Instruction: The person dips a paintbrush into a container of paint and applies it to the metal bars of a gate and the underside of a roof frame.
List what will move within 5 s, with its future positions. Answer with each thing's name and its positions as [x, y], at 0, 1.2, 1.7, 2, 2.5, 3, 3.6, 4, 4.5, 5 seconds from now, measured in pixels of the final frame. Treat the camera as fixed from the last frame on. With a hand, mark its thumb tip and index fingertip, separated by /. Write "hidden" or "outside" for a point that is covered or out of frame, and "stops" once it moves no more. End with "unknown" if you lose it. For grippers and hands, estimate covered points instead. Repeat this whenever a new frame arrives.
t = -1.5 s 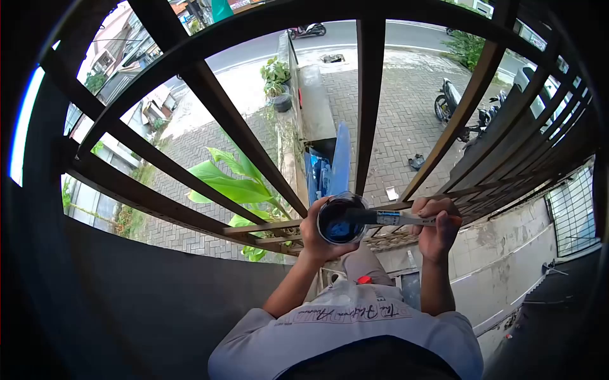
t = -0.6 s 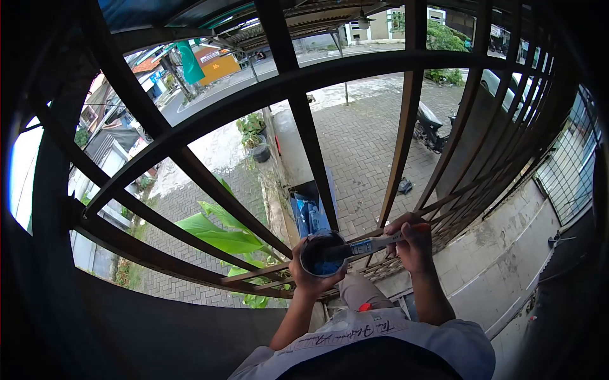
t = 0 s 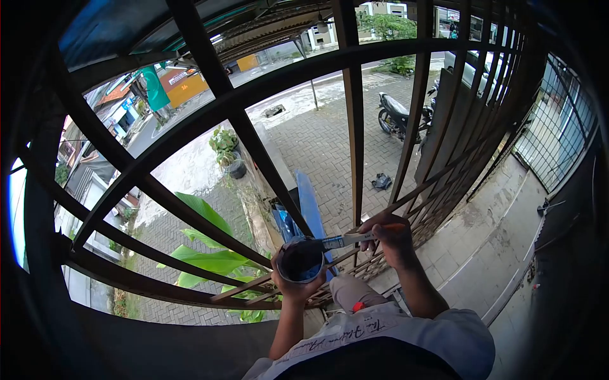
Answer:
paintbrush with blue label: [341, 240] [344, 245] [342, 253] [344, 256] [363, 247] [521, 99] [491, 6] outside outside outside
right hand: [382, 224]/[367, 228] [387, 226]/[368, 227] [377, 230]/[357, 238] [376, 231]/[355, 237] [399, 219]/[381, 223] [546, 149]/[533, 123] [483, 33]/[496, 19] [479, 18]/outside [470, 22]/[486, 4] [458, 7]/outside

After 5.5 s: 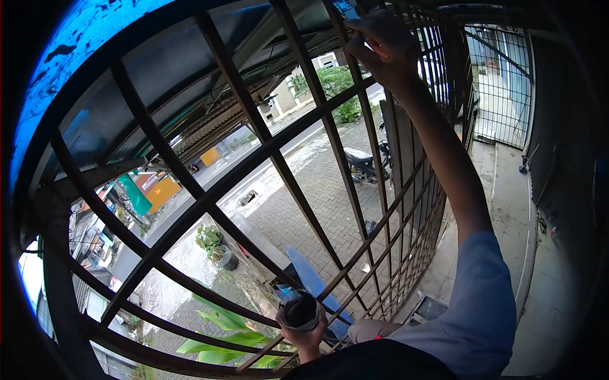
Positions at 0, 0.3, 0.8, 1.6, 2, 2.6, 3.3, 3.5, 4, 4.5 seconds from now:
paintbrush with blue label: [349, 13] [344, 13] [357, 12] [361, 12] [355, 12] [386, 8] [370, 8] [362, 8] [370, 7] [364, 13]
right hand: [345, 42]/[347, 22] [339, 39]/[338, 21] [369, 30]/[363, 16] [374, 25]/[368, 14] [365, 26]/[359, 11] [396, 15]/[388, 3] [386, 25]/[381, 14] [382, 24]/[376, 12] [381, 25]/[379, 13] [381, 29]/[376, 18]

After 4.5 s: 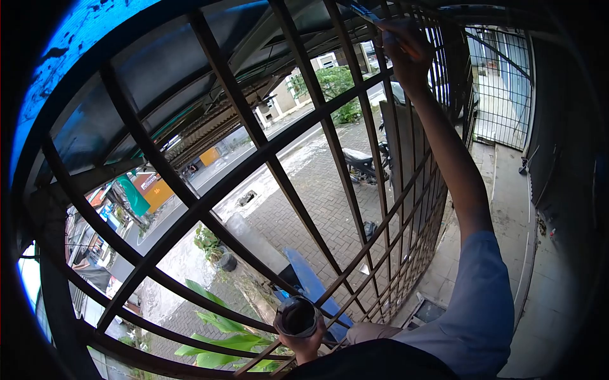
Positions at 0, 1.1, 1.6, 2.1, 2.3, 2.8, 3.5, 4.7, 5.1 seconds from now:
small clear paint cup: [297, 317] [296, 318] [295, 319] [296, 319] [296, 321] [309, 320] hidden hidden hidden
left hand: [321, 319]/[282, 310] [320, 320]/[282, 310] [322, 321]/[280, 310] [321, 320]/[277, 307] [321, 319]/[277, 306] [334, 301]/[284, 286] unknown
right hand: [386, 33]/[381, 22] [385, 26]/[379, 20] [380, 24]/[376, 14] [385, 10]/[380, 8] [379, 22]/[379, 20] [389, 18]/[385, 21] [396, 26]/[394, 31] [393, 28]/[392, 23] [388, 35]/[387, 28]

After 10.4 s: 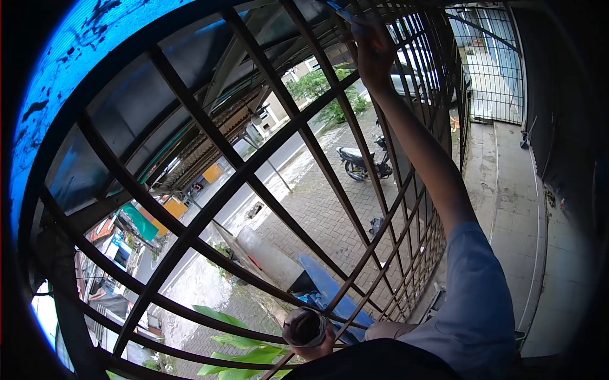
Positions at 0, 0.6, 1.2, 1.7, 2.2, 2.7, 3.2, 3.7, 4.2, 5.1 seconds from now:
right hand: [352, 27]/[351, 23] [358, 23]/[356, 17] [348, 28]/[347, 21] [351, 28]/[353, 20] [345, 34]/[344, 25] [351, 35]/[349, 26] [349, 32]/[347, 23] [354, 24]/[354, 15] [356, 20]/[356, 14] [359, 10]/[360, 7]

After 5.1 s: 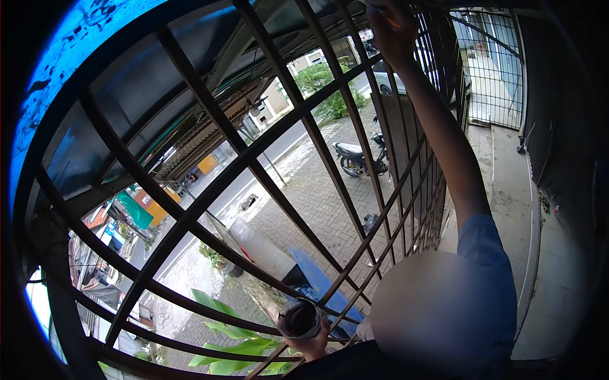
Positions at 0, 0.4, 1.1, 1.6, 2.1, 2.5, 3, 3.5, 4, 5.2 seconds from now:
small clear paint cup: [300, 320] [300, 320] [302, 320] [307, 319] [306, 324] [306, 322] [306, 321] [309, 318] [311, 315] [302, 318]
paintbrush with blue label: [352, 3] [349, 3] outside [385, 12] hidden hidden hidden hidden [355, 55] [397, 154]
right hand: [366, 6]/[368, 2] [362, 11]/[362, 9] [364, 10]/[364, 5] [413, 31]/[402, 18] [432, 40]/[415, 26] [423, 26]/[406, 20] [411, 24]/[395, 16] [426, 35]/[405, 21] [404, 73]/[378, 61] [429, 167]/[415, 156]

